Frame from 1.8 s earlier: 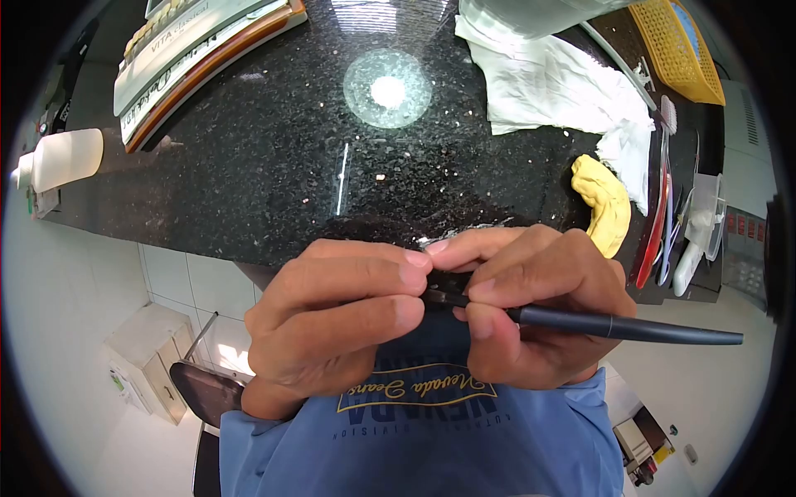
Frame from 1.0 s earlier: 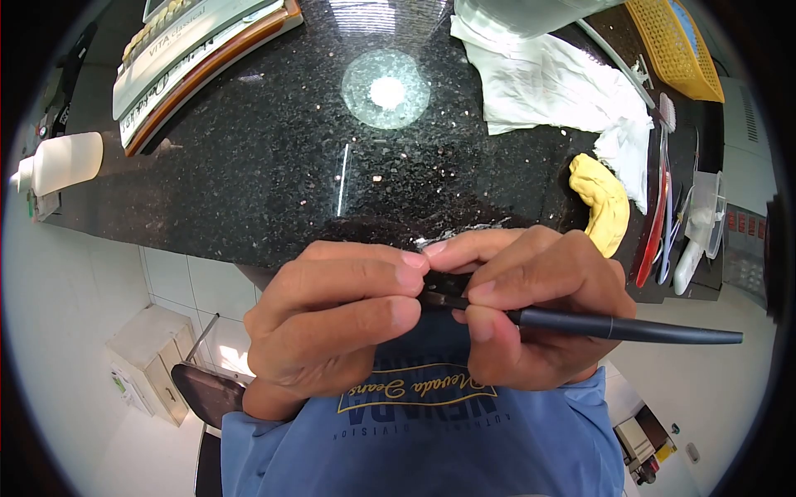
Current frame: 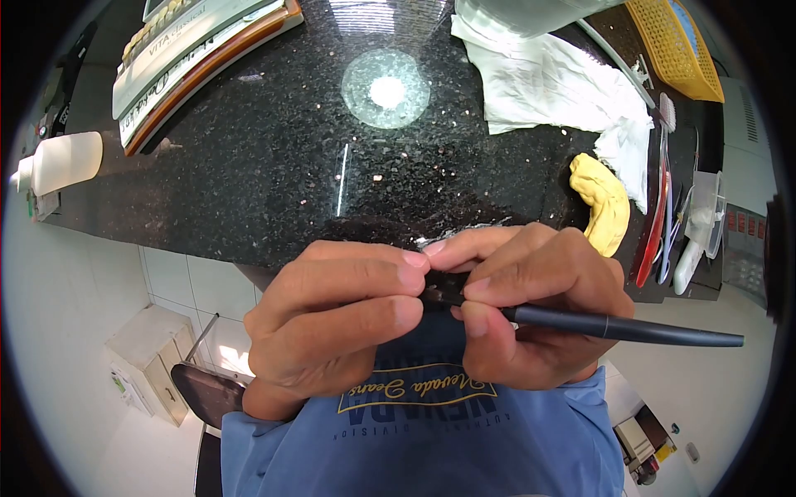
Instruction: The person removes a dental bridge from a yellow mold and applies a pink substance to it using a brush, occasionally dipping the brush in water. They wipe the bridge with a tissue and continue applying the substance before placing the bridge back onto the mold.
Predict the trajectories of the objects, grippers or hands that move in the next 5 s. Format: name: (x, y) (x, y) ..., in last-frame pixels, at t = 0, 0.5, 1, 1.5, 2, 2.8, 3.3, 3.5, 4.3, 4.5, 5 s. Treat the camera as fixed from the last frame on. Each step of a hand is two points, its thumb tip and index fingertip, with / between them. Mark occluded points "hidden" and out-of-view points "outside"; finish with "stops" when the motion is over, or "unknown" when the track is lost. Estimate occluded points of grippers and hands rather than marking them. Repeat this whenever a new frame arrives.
dark blue-handled brush: (582, 324) (584, 320) (584, 319) (586, 319) (602, 335) hidden (686, 195) (710, 224) (650, 329) (643, 336) (635, 334)
ivory dental bridge: hidden hidden hidden hidden (388, 284) (302, 354) (389, 291) (402, 267) (478, 275) (486, 295) (492, 293)
right hand: (467, 296)/(483, 282) (466, 294)/(486, 281) (467, 292)/(485, 283) (472, 293)/(496, 281) (518, 335)/(542, 285) unknown

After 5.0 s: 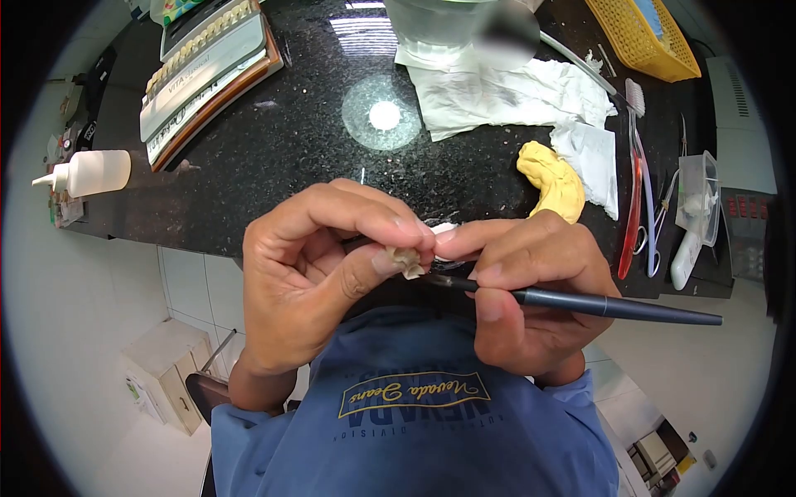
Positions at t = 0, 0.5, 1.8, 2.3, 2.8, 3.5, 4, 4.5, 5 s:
dark blue-handled brush: (572, 303) (569, 304) (563, 301) (562, 303) (561, 303) (672, 262) (647, 188) (658, 321) (618, 361)
ivory dental bridge: (405, 260) hidden (404, 259) (404, 259) (393, 236) (377, 203) (433, 251) (495, 345) (503, 341)
small white tissue: (588, 160) (588, 160) (588, 160) (588, 160) (588, 160) (588, 160) (603, 161) (571, 258) (508, 279)
right hand: (476, 287)/(494, 267) (471, 295)/(490, 270) (468, 298)/(487, 266) (466, 297)/(482, 267) (465, 298)/(481, 268) (660, 221)/(671, 195) (625, 162)/(634, 123) (607, 258)/(627, 242) (542, 325)/(565, 301)

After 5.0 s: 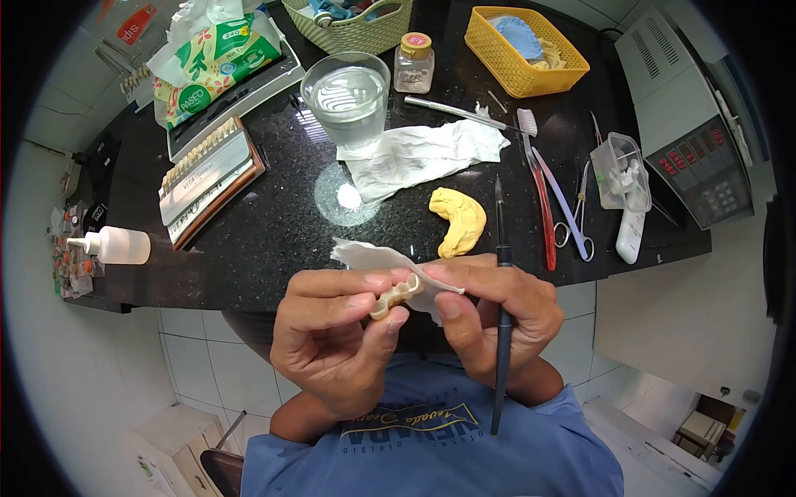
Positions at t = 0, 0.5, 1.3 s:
dark blue-handled brush: (505, 304) (494, 298) (603, 198)
ivory dental bridge: (396, 296) (397, 292) (365, 262)
small white tissue: (398, 267) (388, 257) (514, 149)
left hand: (399, 317)/(358, 302) (406, 305)/(370, 294) (363, 275)/(340, 257)
right hand: (436, 294)/(434, 270) (426, 289)/(427, 264) (586, 157)/(587, 125)

